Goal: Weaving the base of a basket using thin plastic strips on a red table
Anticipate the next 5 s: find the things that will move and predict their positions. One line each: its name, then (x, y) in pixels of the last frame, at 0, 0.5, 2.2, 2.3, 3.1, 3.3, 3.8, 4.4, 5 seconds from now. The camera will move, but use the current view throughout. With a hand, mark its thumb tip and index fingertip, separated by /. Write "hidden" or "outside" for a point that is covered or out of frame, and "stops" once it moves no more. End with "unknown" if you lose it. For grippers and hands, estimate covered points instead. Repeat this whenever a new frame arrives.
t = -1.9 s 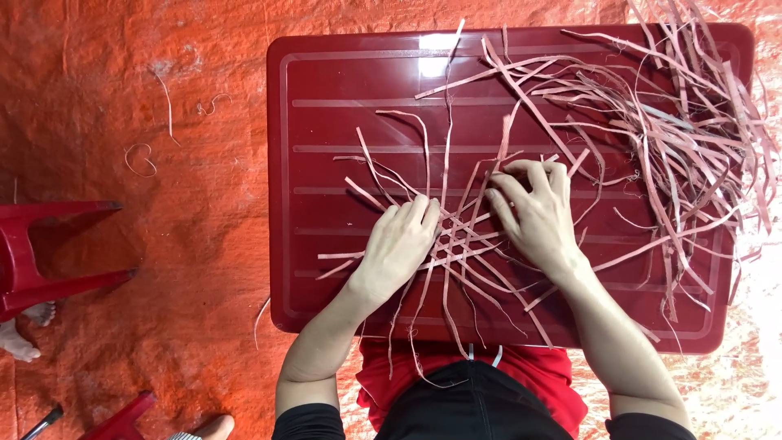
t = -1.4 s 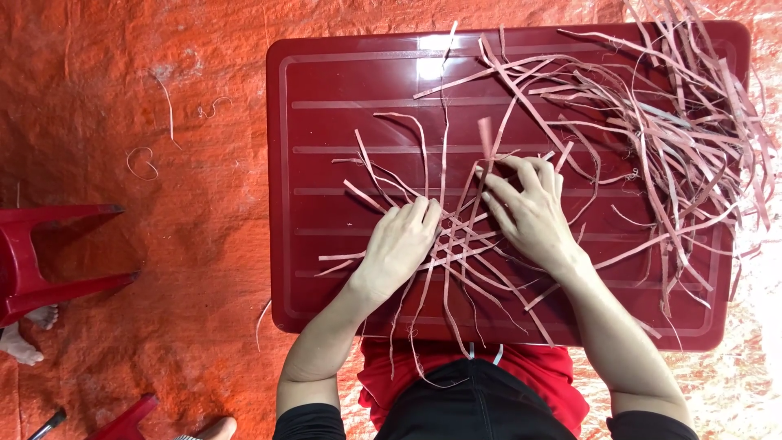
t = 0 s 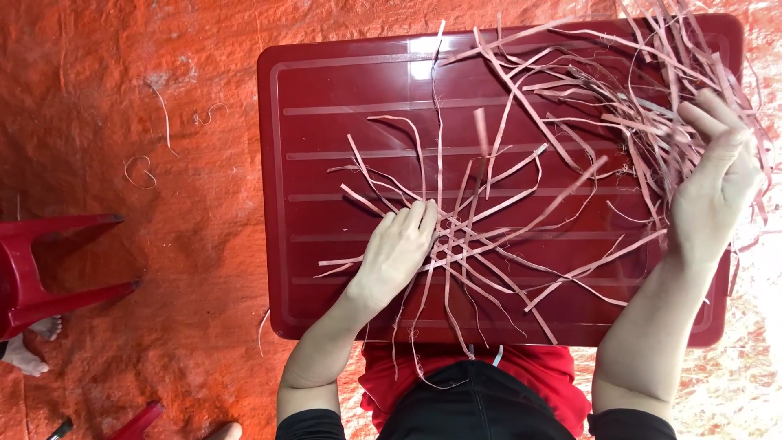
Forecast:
bundle of pink plastic strips: (670, 128) (661, 120) (659, 155) (645, 149) (625, 143) (628, 146) (628, 146) (632, 146) (612, 114)
left hand: (415, 227)/(430, 207) (416, 227)/(430, 205) (428, 229)/(429, 206) (434, 224)/(431, 202) (475, 240)/(475, 240) (488, 262)/(483, 256) (502, 301)/(500, 298) (494, 298)/(488, 296) (473, 291)/(471, 292)
right hand: (732, 127)/(679, 110) (667, 133)/(670, 139) outside (681, 226)/(678, 227) (556, 230)/(586, 161) (583, 221)/(605, 140) (583, 177)/(598, 114) (600, 181)/(689, 50) (637, 163)/(662, 153)

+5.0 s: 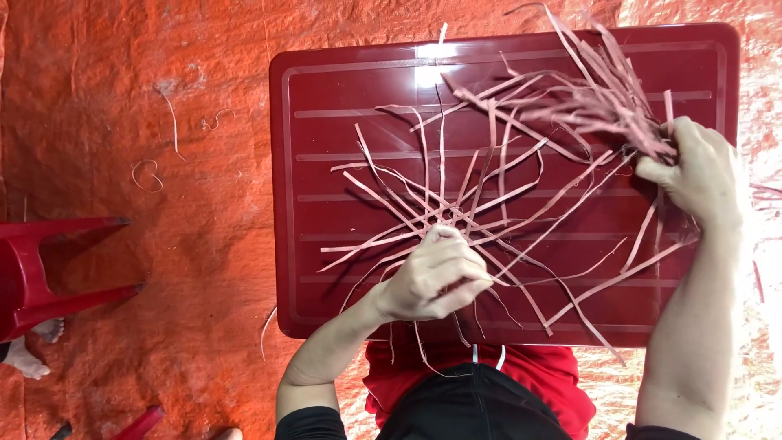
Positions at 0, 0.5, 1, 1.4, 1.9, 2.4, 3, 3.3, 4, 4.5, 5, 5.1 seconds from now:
bundle of pink plastic strips: (617, 116) (642, 151) (653, 148) (651, 143) (595, 182) (602, 178) (617, 161) (616, 154) (643, 142) (621, 157) (618, 143) (615, 144)
left hand: (486, 283)/(483, 284) (419, 225)/(424, 238) (362, 146)/(371, 167) (373, 210)/(375, 217) (285, 175)/(284, 190) (286, 178)/(299, 194) (597, 217)/(623, 211) (609, 198)/(612, 199) (626, 258)/(634, 264) (547, 262)/(562, 262) (497, 321)/(521, 313) (476, 308)/(491, 292)
right hand: (641, 164)/(667, 154) (678, 178)/(695, 186) (690, 197)/(691, 182) (682, 210)/(692, 150) (664, 238)/(649, 178) (673, 245)/(660, 210) (657, 228)/(644, 190) (659, 216)/(644, 192) (665, 199)/(653, 176) (651, 217)/(649, 176) (648, 201)/(641, 165) (645, 200)/(638, 167)

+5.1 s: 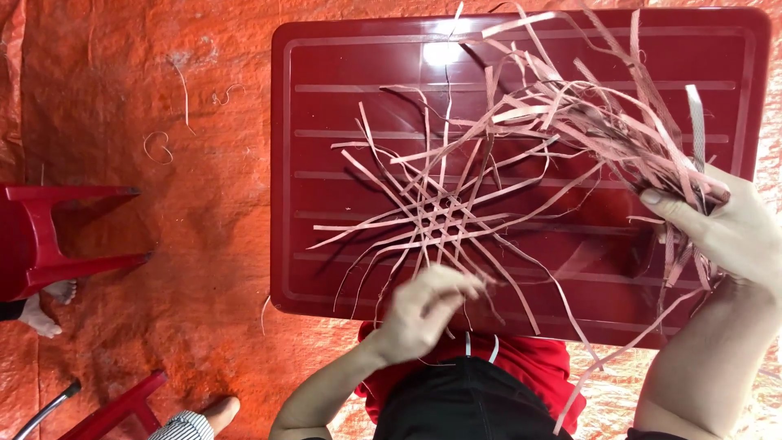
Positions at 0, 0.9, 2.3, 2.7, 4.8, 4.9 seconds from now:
bundle of pink plastic strips: (617, 134) (694, 114) (639, 129) (632, 129) hidden hidden
left hand: (457, 297)/(473, 282) (409, 264)/(405, 233) (616, 355)/(636, 348) (602, 283)/(601, 295) (540, 251)/(558, 257) (560, 233)/(581, 233)
right hand: (645, 196)/(642, 161) (681, 166)/(706, 134) (648, 191)/(652, 162) (641, 203)/(644, 167) unknown

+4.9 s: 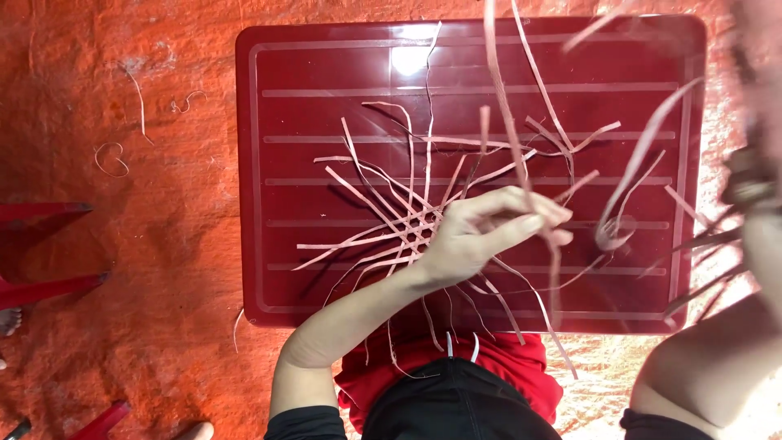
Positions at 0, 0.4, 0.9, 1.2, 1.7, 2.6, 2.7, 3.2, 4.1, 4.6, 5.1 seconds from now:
bundle of pink plastic strips: hidden (553, 148) (516, 163) (482, 157) (464, 142) (639, 137) (659, 138) (756, 139) (658, 132) (655, 130) (629, 137)
left hand: (535, 226)/(554, 225) (585, 235)/(604, 180) (531, 137)/(555, 174) (452, 105)/(479, 129) (399, 73)/(431, 104) (668, 144)/(693, 183) (685, 144)/(708, 195) (644, 258)/(644, 254) (524, 86)/(539, 97) (608, 126)/(609, 135) (602, 116)/(567, 149)

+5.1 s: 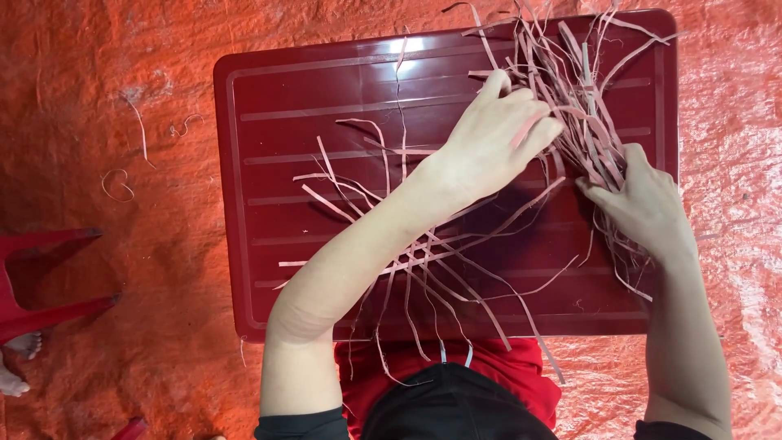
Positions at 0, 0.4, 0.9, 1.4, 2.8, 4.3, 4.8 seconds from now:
bundle of pink plastic strips: (593, 134) (587, 133) (592, 118) (574, 132) (507, 180) stops
thin pink plastic strip: (492, 61) (498, 71) (498, 104) (277, 175) (668, 314) (647, 233) (656, 137)
left hand: (551, 118)/(522, 153) (533, 121)/(527, 140) (560, 130)/(613, 136) (477, 130)/(490, 142) (427, 297)/(389, 275) (398, 320)/(392, 289) (404, 316)/(405, 297)
right hand: (579, 185)/(612, 166) (581, 183)/(610, 170) (593, 175)/(615, 155) (590, 195)/(609, 158) (717, 251)/(689, 230) (693, 205)/(672, 195) (710, 165)/(685, 154)

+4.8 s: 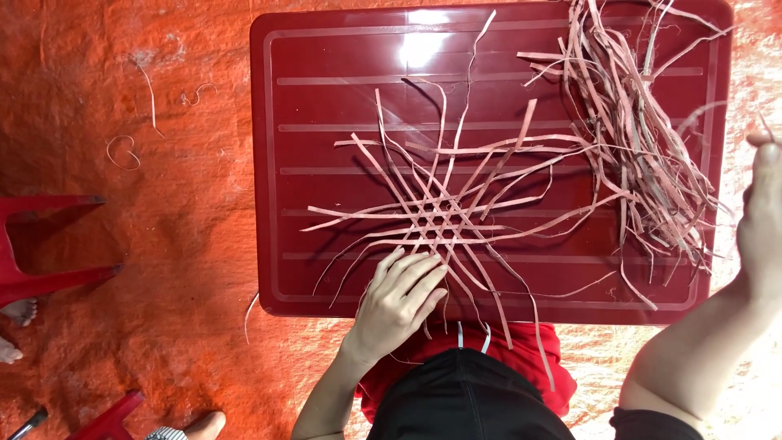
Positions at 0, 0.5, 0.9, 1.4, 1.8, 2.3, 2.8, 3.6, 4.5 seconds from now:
long pink plastic strip: hidden hidden (575, 72) (588, 161) (588, 208) (556, 168) (374, 192) (378, 224) (431, 173)
left hand: (444, 287)/(446, 268) (442, 279)/(443, 259) (416, 298)/(416, 264) (515, 226)/(522, 193) (527, 210)/(541, 206) (443, 220)/(463, 220) (208, 369)/(234, 386) (238, 336)/(251, 349) (346, 274)/(352, 245)
right hand: (773, 148)/(744, 138) (638, 87)/(642, 76) (594, 67)/(583, 66) (600, 139)/(589, 139) (573, 163)/(610, 97) (586, 173)/(593, 118) (584, 173)/(591, 125) (542, 219)/(510, 209) (568, 245)/(540, 215)

